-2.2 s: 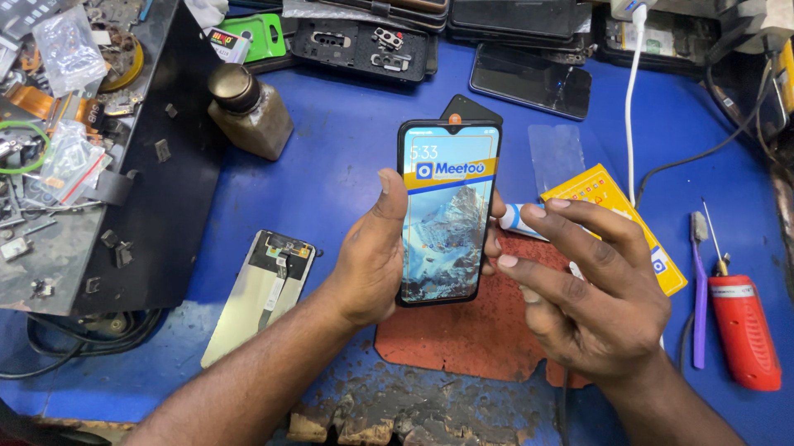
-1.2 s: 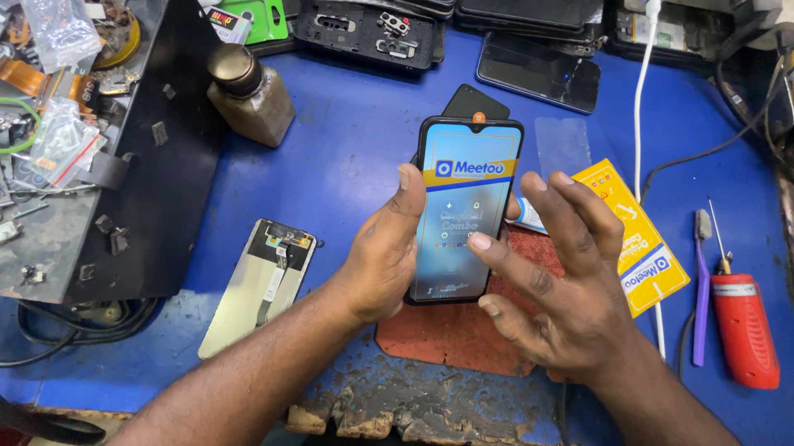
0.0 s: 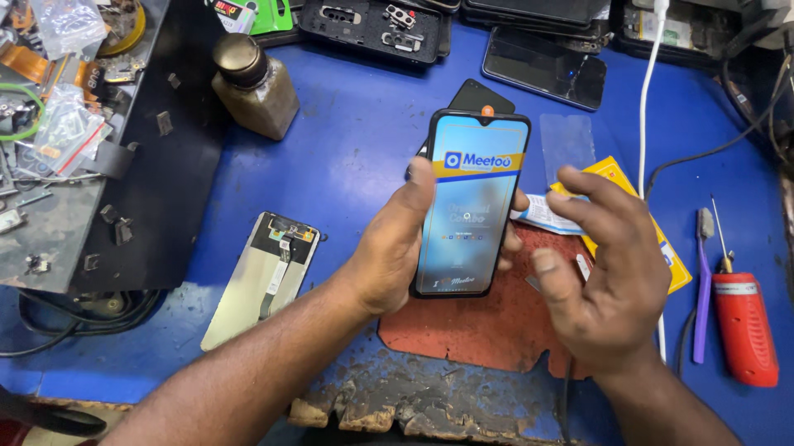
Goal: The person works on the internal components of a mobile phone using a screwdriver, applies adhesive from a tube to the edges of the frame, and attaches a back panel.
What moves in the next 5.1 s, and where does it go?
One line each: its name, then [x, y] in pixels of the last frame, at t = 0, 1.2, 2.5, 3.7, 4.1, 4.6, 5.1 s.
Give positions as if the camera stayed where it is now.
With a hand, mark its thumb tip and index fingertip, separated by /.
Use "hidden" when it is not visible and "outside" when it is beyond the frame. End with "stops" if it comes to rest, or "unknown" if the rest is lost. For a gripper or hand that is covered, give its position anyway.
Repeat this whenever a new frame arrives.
smartphone with yellow-backed replacement screen: [469, 204] [544, 179] [516, 176] [524, 254] [539, 216] [502, 209] [464, 202]
left hand: [416, 157]/[515, 183] [486, 194]/[490, 130] [470, 191]/[471, 151] [484, 249]/[502, 233] [491, 234]/[498, 193] [451, 204]/[478, 183] [453, 174]/[454, 140]
right hand: [538, 251]/[562, 203] [598, 194]/[617, 173] [596, 203]/[602, 164] [537, 269]/[541, 240] [581, 228]/[602, 209] [538, 230]/[542, 203] [509, 256]/[496, 215]

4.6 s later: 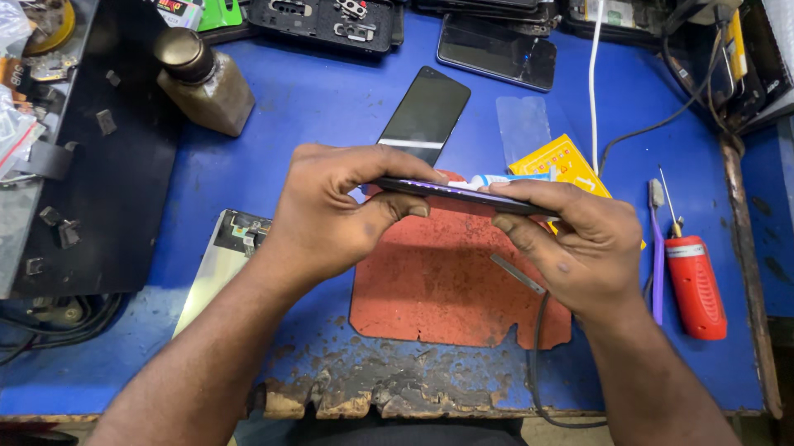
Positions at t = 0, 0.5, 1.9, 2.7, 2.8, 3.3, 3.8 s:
smartphone with yellow-backed replacement screen: [465, 197] [428, 192] [420, 264] stops
left hand: [414, 194]/[439, 171] [414, 164]/[413, 128] [184, 138]/[193, 145] [286, 320]/[250, 268] [360, 352]/[332, 280] [297, 266]/[245, 212] [432, 384]/[431, 293]
right hand: [502, 216]/[504, 188] [476, 243]/[461, 204] [542, 164]/[553, 160] [509, 185]/[519, 186] [506, 188]/[517, 190] [508, 198]/[517, 195] [512, 195]/[516, 194]

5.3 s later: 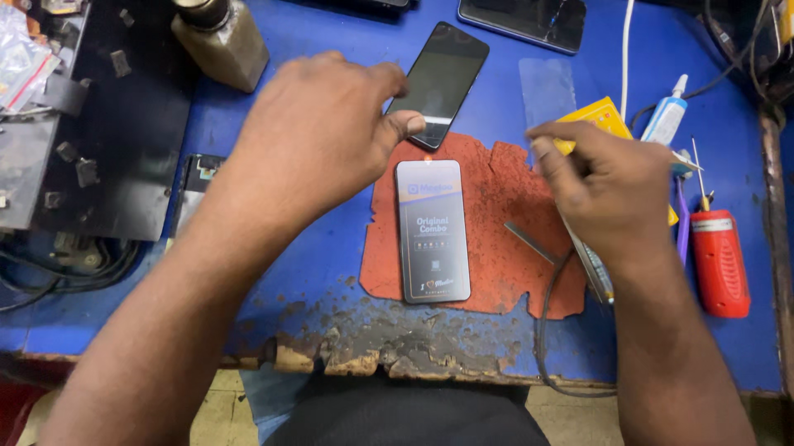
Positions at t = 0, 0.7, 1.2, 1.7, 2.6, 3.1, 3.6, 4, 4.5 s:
smartphone with yellow-backed replacement screen: [433, 230] [438, 223] [436, 232] [442, 181] [489, 180] [460, 169] [437, 250] [408, 256] [408, 256]
left hand: [418, 121]/[389, 100] [429, 176]/[410, 155] [442, 197]/[443, 133] [438, 157]/[435, 98] [483, 256]/[511, 98] [444, 230]/[417, 71] [407, 285]/[391, 188] [325, 291]/[312, 235] outside/[289, 424]
right hand: [540, 139]/[539, 130] [456, 284]/[491, 253] [458, 272]/[486, 250] [479, 214]/[465, 180] [471, 250]/[499, 158] [512, 230]/[556, 102] [609, 272]/[627, 207] [678, 260]/[697, 225] [732, 288]/[728, 273]

